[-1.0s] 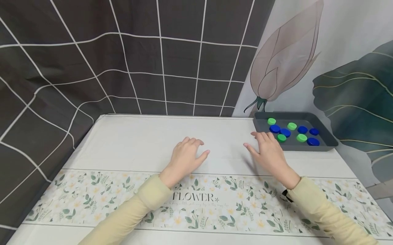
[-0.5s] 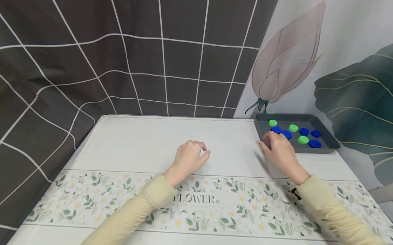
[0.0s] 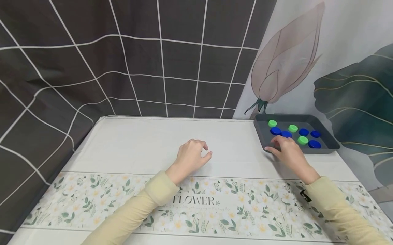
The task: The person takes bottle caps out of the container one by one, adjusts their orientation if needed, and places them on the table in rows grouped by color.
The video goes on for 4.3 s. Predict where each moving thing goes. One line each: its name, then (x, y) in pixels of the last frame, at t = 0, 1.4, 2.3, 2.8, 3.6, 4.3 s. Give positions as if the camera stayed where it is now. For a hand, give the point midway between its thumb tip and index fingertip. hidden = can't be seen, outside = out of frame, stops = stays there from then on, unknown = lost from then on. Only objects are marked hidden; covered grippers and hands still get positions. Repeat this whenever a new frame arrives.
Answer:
dark gray tray: (296, 133) (296, 133) (291, 135) (286, 136) (277, 136) (270, 136)
blue bottle cap: (303, 132) (303, 132) (300, 134) (295, 134) (286, 134) (279, 134)
light green bottle cap: (303, 140) (303, 140) (298, 142) (293, 143) (284, 143) (277, 143)
left hand: (212, 152) (212, 155) (211, 156) (213, 154) (218, 153) (226, 146)
right hand: (273, 147) (281, 150) (275, 151) (268, 153) (258, 154) (251, 155)

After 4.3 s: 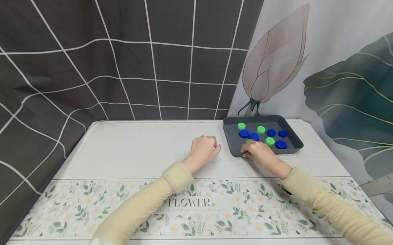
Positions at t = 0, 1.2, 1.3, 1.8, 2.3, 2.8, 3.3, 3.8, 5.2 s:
dark gray tray: (262, 135) (253, 136) (253, 136) (252, 136) (252, 136) (248, 138) (237, 139) (227, 140) (208, 152)
blue bottle cap: (271, 133) (263, 134) (262, 134) (262, 134) (261, 134) (258, 136) (249, 138) (239, 139) (223, 150)
light green bottle cap: (270, 142) (261, 142) (261, 142) (260, 143) (259, 143) (251, 145) (243, 146) (235, 148) (217, 160)
left hand: (220, 146) (219, 141) (220, 140) (220, 139) (221, 141) (217, 141) (207, 143) (195, 145) (174, 155)
right hand: (245, 155) (234, 155) (234, 155) (232, 155) (230, 155) (232, 149) (247, 143) (260, 137) (251, 143)

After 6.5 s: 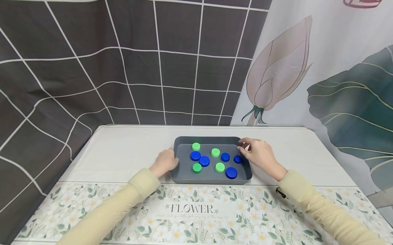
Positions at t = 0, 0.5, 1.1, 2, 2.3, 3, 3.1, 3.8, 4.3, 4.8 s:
right hand: (242, 146) (233, 146) (229, 147) (227, 159) (228, 159) (228, 158) (228, 158) (228, 157) (226, 156) (223, 158)

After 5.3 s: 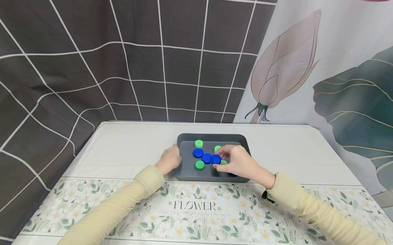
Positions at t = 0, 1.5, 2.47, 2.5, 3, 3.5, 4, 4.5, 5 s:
blue bottle cap: (216, 159) (187, 188) (188, 192) stops
right hand: (217, 162) (188, 192) (190, 198) (190, 198) (187, 193) (189, 185) (193, 177) (201, 168) (213, 158)

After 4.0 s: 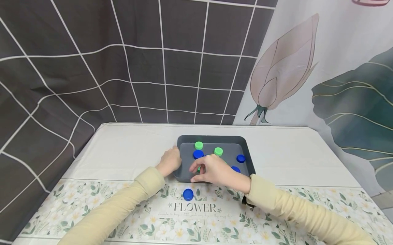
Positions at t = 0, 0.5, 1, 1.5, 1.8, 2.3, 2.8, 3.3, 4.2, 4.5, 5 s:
light green bottle cap: (223, 166) (223, 166) (223, 166) (223, 166) (223, 166) (222, 166) (222, 166) (221, 166) (218, 164) (215, 167) (208, 176)
right hand: (193, 178) (202, 169) (213, 159) (220, 160) (224, 161) (223, 165) (223, 168) (222, 168) (218, 167) (215, 170) (207, 180)

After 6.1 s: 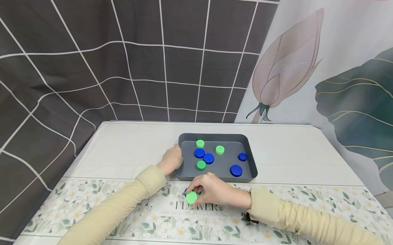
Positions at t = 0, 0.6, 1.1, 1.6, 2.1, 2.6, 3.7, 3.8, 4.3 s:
light green bottle cap: (192, 197) (189, 206) (188, 211) stops
right hand: (191, 202) (189, 211) (188, 216) (187, 217) (187, 217) (187, 218) (189, 188) (190, 185) (195, 166)

